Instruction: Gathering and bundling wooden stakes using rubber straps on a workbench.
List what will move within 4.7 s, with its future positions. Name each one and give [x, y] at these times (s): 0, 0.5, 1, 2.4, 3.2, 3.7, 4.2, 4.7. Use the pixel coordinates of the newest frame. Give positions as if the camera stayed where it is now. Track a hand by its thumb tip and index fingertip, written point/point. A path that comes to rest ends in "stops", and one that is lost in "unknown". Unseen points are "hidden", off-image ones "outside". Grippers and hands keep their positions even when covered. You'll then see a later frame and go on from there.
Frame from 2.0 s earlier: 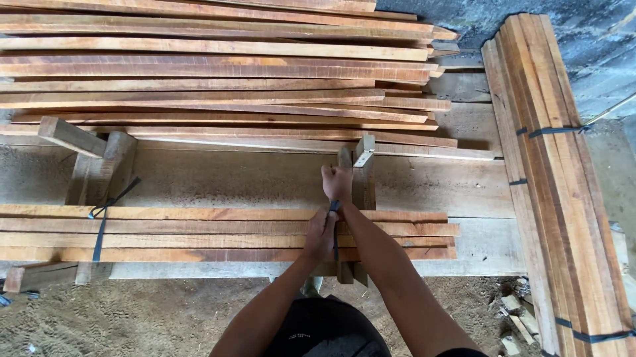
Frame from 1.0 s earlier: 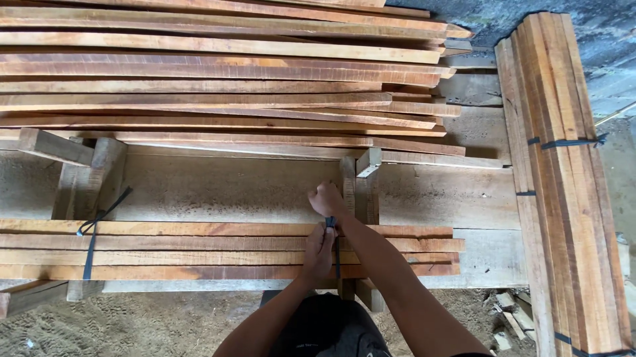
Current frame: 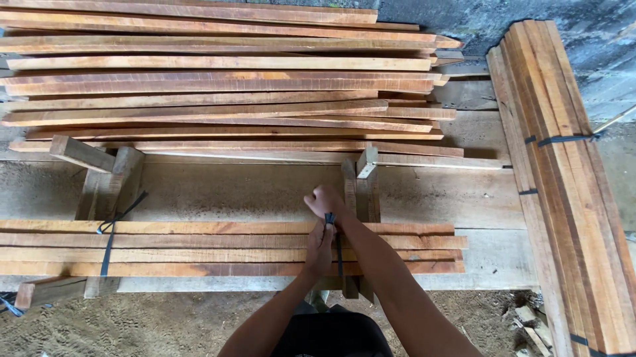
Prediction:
black rubber strap: [331, 223] [330, 222] [334, 226] [335, 218] [342, 228] stops
left hand: [324, 223]/[335, 232] [326, 218]/[336, 228] [328, 226]/[337, 236] [329, 219]/[335, 230] [330, 201]/[335, 205] [337, 227]/[332, 235] [334, 215]/[333, 228] [341, 215]/[339, 213]
right hand: [309, 198]/[323, 206] [312, 193]/[320, 202] [321, 184]/[329, 198] [338, 179]/[344, 193] [347, 235]/[344, 228] [343, 234]/[343, 232] [351, 231]/[353, 245] [361, 215]/[361, 228]

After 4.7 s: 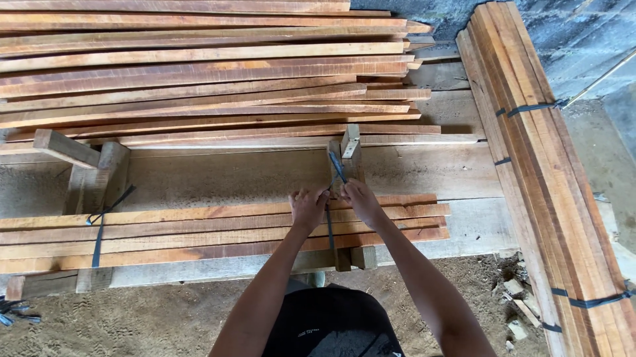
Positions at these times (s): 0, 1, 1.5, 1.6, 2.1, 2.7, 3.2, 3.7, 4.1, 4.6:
left hand: [328, 192]/[326, 191] [328, 196]/[324, 197] [328, 191]/[328, 194] [329, 191]/[328, 194] [328, 199]/[321, 190] [326, 198]/[315, 198] [326, 198]/[316, 201] [323, 201]/[321, 199] [334, 201]/[328, 199] [328, 199]/[320, 201]
right hand: [344, 185]/[345, 197] [332, 180]/[331, 176] [335, 196]/[331, 193] [335, 195]/[331, 193] [335, 195]/[331, 194] [332, 200]/[328, 196] [332, 195]/[328, 194] stops

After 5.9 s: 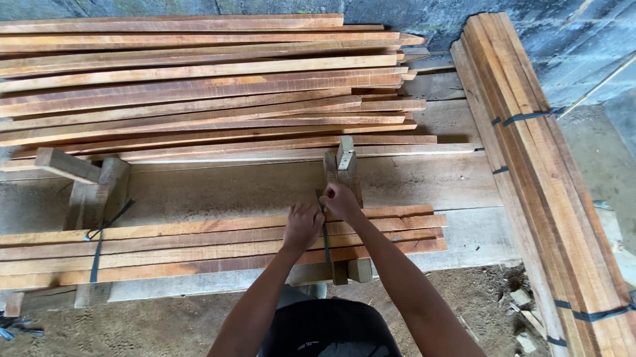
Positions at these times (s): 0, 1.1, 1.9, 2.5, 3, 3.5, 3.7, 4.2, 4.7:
bundle of wooden stakes: [216, 245] [216, 245] [206, 241] [208, 236] [209, 234] [208, 207] [208, 198] [207, 199] [199, 203]
black rubber strap: [323, 215] [321, 224] [308, 220] [308, 220] [308, 220] [306, 229] [306, 233] [321, 202] [310, 208]
left hand: [323, 212]/[318, 222] [311, 213]/[311, 213] [170, 242]/[163, 222] [159, 275]/[153, 231] [142, 258]/[154, 227] [142, 216]/[153, 197] [139, 217]/[135, 185] [148, 216]/[137, 192] [169, 217]/[158, 193]
right hand: [323, 196]/[326, 198] [319, 189]/[322, 195] [276, 237]/[284, 217] [293, 264]/[290, 218] [305, 255]/[288, 216] [301, 220]/[303, 208] [297, 215]/[304, 178] [277, 211]/[290, 181] [233, 217]/[242, 192]

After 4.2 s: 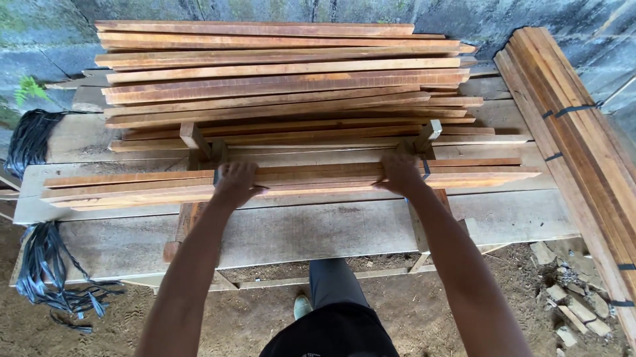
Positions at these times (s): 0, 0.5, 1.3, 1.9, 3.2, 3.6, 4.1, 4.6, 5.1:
bundle of wooden stakes: [306, 178] [301, 180] [303, 180] [306, 180] [321, 177] [335, 179] stops
left hand: [261, 191]/[254, 168] [279, 192]/[277, 168] [273, 194]/[273, 173] [303, 174]/[304, 163] [307, 193]/[300, 168] [408, 191]/[408, 166] [414, 189]/[413, 166] stops
right hand: [374, 186]/[382, 160] [340, 190]/[347, 168] [351, 189]/[347, 169] [350, 190]/[349, 167] [456, 185]/[459, 166] [459, 184]/[461, 166] [481, 185]/[482, 169] [479, 183]/[475, 166] [461, 182]/[465, 166]

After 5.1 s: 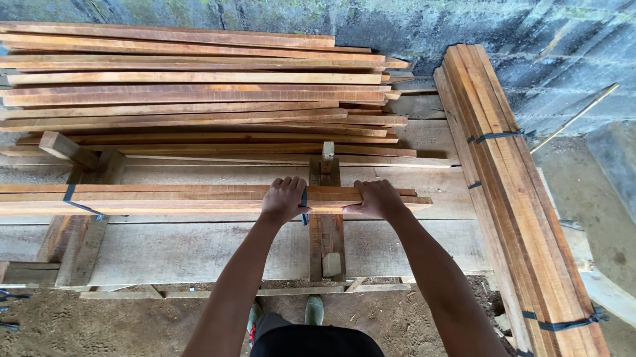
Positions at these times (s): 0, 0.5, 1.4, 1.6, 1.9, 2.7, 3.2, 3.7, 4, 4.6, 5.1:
bundle of wooden stakes: [187, 199] [183, 201] [192, 199] [190, 199] [190, 197] [179, 198] [164, 207] [140, 210] [132, 209] [156, 207] [126, 207]
black rubber strap: [304, 202] [303, 202] [305, 200] [305, 199] [304, 198] [293, 199] [243, 213] [194, 218] [175, 219] [206, 217] [164, 215]
left hand: [303, 212]/[299, 188] [205, 213]/[201, 185] [181, 208]/[179, 188] [182, 204]/[179, 189] [183, 205]/[181, 185] [135, 210]/[135, 180] [24, 218]/[11, 187] [23, 219]/[1, 182] [17, 218]/[0, 186] outside outside
right hand: [348, 209]/[360, 191] [345, 212]/[358, 193] [230, 210]/[233, 190] [230, 211]/[234, 190] [229, 210]/[235, 188] [227, 210]/[233, 187] [90, 218]/[105, 188] [93, 218]/[101, 194] [83, 216]/[89, 193] [81, 212]/[95, 183] [38, 211]/[56, 187]

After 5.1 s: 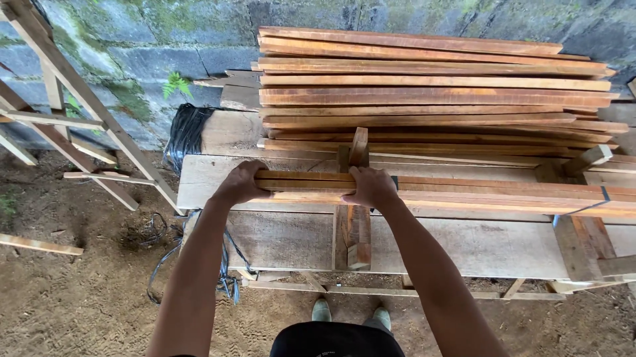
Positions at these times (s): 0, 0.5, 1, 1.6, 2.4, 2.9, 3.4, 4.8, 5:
bundle of wooden stakes: [475, 195] [471, 196] [470, 196] [467, 195] [486, 200] [472, 194] [468, 195] [466, 200] [460, 197]
black rubber strap: [604, 199] [597, 198] [598, 198] [596, 195] [634, 206] [626, 200] [613, 199] [590, 208] [586, 205]
left hand: [273, 197]/[267, 173] [225, 176]/[238, 171] [224, 176]/[227, 177] [232, 173]/[239, 168] [373, 196]/[360, 170] [407, 206]/[403, 178] [406, 207]/[399, 179] [419, 206]/[410, 186] [420, 204]/[406, 183]
right hand: [344, 198]/[354, 176] [343, 202]/[355, 178] [340, 201]/[354, 177] [342, 199]/[354, 174] [392, 204]/[388, 172] [518, 211]/[522, 179] [525, 211]/[537, 186] [519, 215]/[531, 192] [509, 208]/[522, 188]

